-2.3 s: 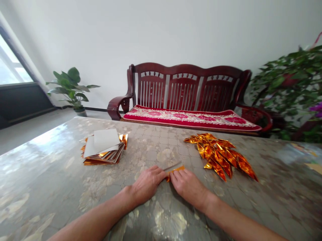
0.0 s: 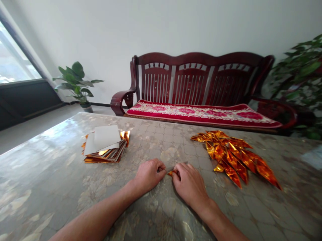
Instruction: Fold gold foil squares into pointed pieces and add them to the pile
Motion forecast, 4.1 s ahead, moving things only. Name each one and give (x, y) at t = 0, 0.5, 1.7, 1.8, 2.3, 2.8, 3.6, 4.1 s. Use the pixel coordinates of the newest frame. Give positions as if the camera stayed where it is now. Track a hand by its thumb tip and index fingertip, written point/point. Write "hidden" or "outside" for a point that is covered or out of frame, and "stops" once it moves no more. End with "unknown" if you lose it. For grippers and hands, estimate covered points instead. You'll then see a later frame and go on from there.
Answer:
left hand: (164, 170)/(164, 173) (162, 170)/(163, 173) (164, 172)/(163, 172) (164, 172)/(164, 173) (164, 172)/(164, 170) (164, 173)/(163, 169) (174, 182)/(176, 180) (171, 183)/(176, 183)
right hand: (177, 172)/(176, 175) (177, 172)/(177, 175) (177, 172)/(176, 174) (177, 172)/(176, 172) (179, 171)/(176, 168) stops

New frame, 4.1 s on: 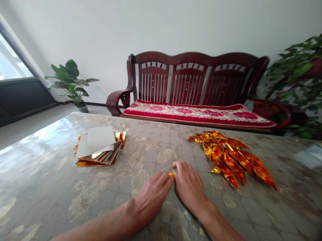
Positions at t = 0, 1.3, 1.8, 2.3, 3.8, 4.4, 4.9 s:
gold foil paper square: (172, 174) (176, 176) (177, 178) (178, 181) stops
left hand: (168, 187)/(173, 186) (169, 194)/(172, 197) (175, 194)/(176, 191) (173, 192)/(179, 187) (174, 192)/(176, 184) stops
right hand: (178, 172)/(173, 169) (184, 168)/(186, 171) (180, 169)/(181, 164) (178, 166)/(179, 169) (176, 168)/(174, 171) stops

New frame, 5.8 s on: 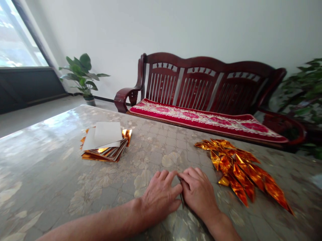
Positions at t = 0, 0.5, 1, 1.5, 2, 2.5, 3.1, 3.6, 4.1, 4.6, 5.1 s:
left hand: (178, 198)/(178, 190) (178, 199)/(179, 189) (176, 184)/(180, 179) (177, 176)/(178, 179) (176, 178)/(174, 179) (175, 177)/(173, 180) (177, 179)/(173, 180) (177, 178)/(174, 179) (178, 186)/(177, 177) (179, 184)/(176, 178) (174, 176)/(177, 180)
right hand: (182, 177)/(177, 177) (188, 180)/(178, 175) (189, 181)/(179, 171) (189, 182)/(179, 176) (189, 182)/(183, 178) (190, 181)/(188, 185) (188, 182)/(185, 186) (187, 183)/(182, 184) (187, 182)/(182, 182) (187, 183)/(182, 183) (185, 184)/(182, 185)

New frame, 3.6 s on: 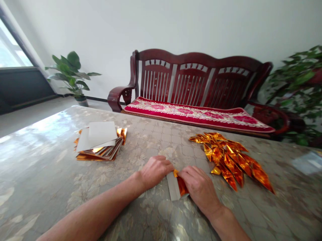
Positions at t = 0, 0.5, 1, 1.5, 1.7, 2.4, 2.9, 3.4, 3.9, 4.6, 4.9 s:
left hand: (173, 171)/(170, 172) (174, 178)/(172, 171) (174, 176)/(172, 172) (170, 169)/(172, 173) (172, 170)/(172, 173) (174, 172)/(172, 170) (174, 172)/(172, 171) (174, 172)/(171, 173) (173, 174)/(171, 173) (177, 189)/(174, 173) (176, 190)/(174, 173)
right hand: (182, 174)/(178, 177) (182, 174)/(177, 174) (182, 175)/(177, 175) (180, 176)/(177, 178) (180, 177)/(178, 180) (186, 175)/(178, 177) (185, 177)/(182, 183) (191, 179)/(179, 180) (182, 187)/(181, 188) (179, 183)/(180, 184) (179, 185)/(180, 184)

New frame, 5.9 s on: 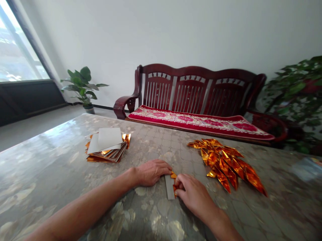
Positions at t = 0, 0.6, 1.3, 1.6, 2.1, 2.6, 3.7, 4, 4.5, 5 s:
gold foil paper square: (172, 185) (174, 180) (175, 179) (175, 179) (176, 178) (176, 177) (177, 172) stops
left hand: (163, 175)/(174, 177) (164, 179)/(173, 178) (172, 179)/(169, 181) (170, 175)/(168, 178) (172, 176)/(172, 176) (169, 183)/(169, 183) (169, 169)/(166, 177) (170, 170)/(166, 178) (170, 170)/(171, 164) (171, 170)/(171, 166)
right hand: (181, 190)/(178, 189) (178, 194)/(176, 189) (182, 181)/(181, 189) (185, 179)/(184, 184) (184, 179)/(182, 182) (184, 182)/(180, 186) (184, 171)/(180, 168) (183, 171)/(180, 170) (184, 170)/(182, 174) (183, 169)/(182, 175)

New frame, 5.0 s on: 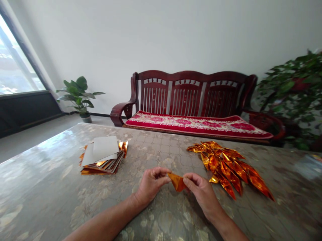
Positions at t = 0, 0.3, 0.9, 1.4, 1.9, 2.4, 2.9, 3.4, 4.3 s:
gold foil paper square: (177, 181) (177, 183) (177, 182) (179, 184) (180, 187) (179, 186) (178, 184) (176, 176) (176, 181)
left hand: (171, 179)/(170, 174) (174, 180)/(172, 177) (176, 176)/(174, 178) (178, 177)/(174, 180) (178, 177)/(174, 182) (173, 177)/(173, 184) (175, 179)/(175, 182) (167, 169)/(167, 173) (175, 176)/(177, 185)
right hand: (183, 177)/(182, 183) (180, 181)/(178, 183) (180, 180)/(175, 177) (180, 179)/(175, 177) (180, 177)/(178, 180) (179, 179)/(175, 180) (180, 180)/(177, 171) (183, 176)/(185, 164) (181, 176)/(180, 178)

